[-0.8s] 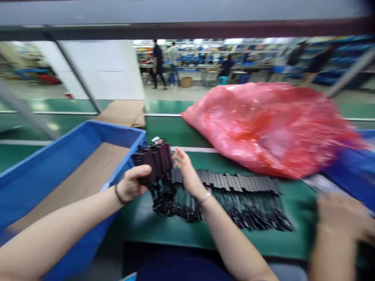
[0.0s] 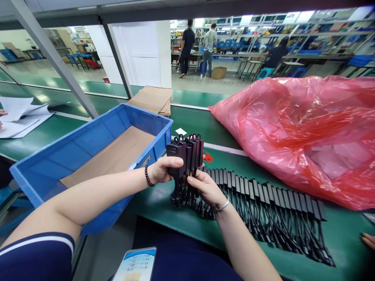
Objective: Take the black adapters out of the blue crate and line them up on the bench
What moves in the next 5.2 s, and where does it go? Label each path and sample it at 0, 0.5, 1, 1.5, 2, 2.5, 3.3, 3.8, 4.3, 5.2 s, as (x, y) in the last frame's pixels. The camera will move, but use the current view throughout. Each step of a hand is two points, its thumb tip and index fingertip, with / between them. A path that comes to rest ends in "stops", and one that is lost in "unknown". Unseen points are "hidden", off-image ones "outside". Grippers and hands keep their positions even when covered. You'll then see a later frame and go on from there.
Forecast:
bunch of black adapters: (186, 164) (186, 163) (183, 163) (184, 164) (184, 163) (182, 155) (184, 160) (178, 173) (170, 180) (168, 173)
left hand: (181, 163)/(199, 157) (183, 156)/(199, 154) (177, 149)/(197, 147) (180, 152)/(200, 149) (179, 153)/(198, 148) (181, 144)/(192, 140) (191, 155)/(194, 146) (191, 161)/(188, 159) (174, 155)/(167, 159) unknown
right hand: (189, 180)/(184, 177) (184, 184)/(179, 176) (194, 175)/(183, 179) (195, 194)/(191, 189) (196, 206)/(189, 193) (196, 182)/(196, 179) (191, 174)/(204, 148) unknown

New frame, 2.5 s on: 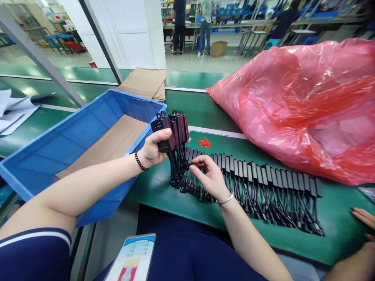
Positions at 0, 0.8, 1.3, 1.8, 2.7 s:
bunch of black adapters: (175, 142) (176, 147) (173, 161) (166, 168) (165, 162)
left hand: (171, 130)/(184, 125) (184, 141)/(187, 131) (185, 147)/(183, 146) (168, 143)/(161, 147) unknown
right hand: (192, 169)/(192, 166) (184, 162)/(198, 132) unknown

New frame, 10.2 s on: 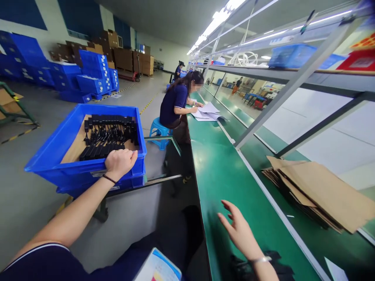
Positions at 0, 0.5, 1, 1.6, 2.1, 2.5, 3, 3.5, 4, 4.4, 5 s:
shallow blue crate of adapters: (95, 139) (93, 145) (99, 144) (106, 144) (100, 140) (102, 140) (95, 142) (132, 143) (180, 159) (224, 169) (248, 167)
left hand: (136, 154)/(130, 160) (136, 160)/(128, 165) (135, 160)/(128, 165) (136, 158)/(126, 159) (137, 160)/(130, 164) (90, 134)/(84, 135) (70, 139)/(73, 132) unknown
right hand: (221, 215)/(222, 203) (188, 206)/(192, 191) (188, 205)/(193, 195) (194, 200)/(193, 196) (191, 201)/(190, 197) (179, 183)/(181, 177) unknown

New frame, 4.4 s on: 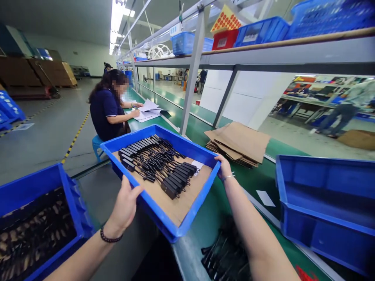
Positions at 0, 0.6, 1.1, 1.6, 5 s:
shallow blue crate of adapters: (161, 173) (179, 162) (174, 178) stops
left hand: (144, 185)/(134, 166) (146, 180)/(147, 176) (143, 217)/(142, 224) (163, 212)/(177, 200) outside
right hand: (215, 156)/(210, 154) (215, 182)/(219, 186) (231, 195)/(231, 198) (189, 171)/(186, 161) outside/(318, 276)

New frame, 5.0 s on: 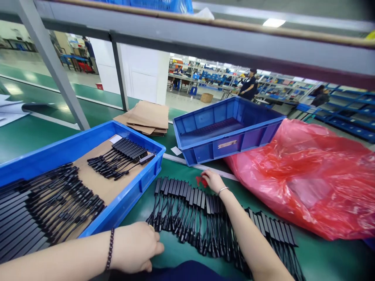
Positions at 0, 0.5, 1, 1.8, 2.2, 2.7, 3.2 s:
small red band: (203, 180) (210, 177) (214, 181) (107, 143) (98, 134) (105, 140) (103, 143)
left hand: (149, 276)/(155, 256) (149, 273)/(156, 255) (162, 248)/(166, 236) (86, 166)/(93, 162) (86, 155)/(93, 153) (105, 146)/(106, 144) (104, 145)/(104, 145)
right hand: (203, 176)/(201, 176) (213, 174)/(212, 174) (211, 175)/(214, 176) (104, 141)/(107, 140) (98, 134)/(95, 131) (104, 142)/(104, 139) (104, 145)/(105, 144)

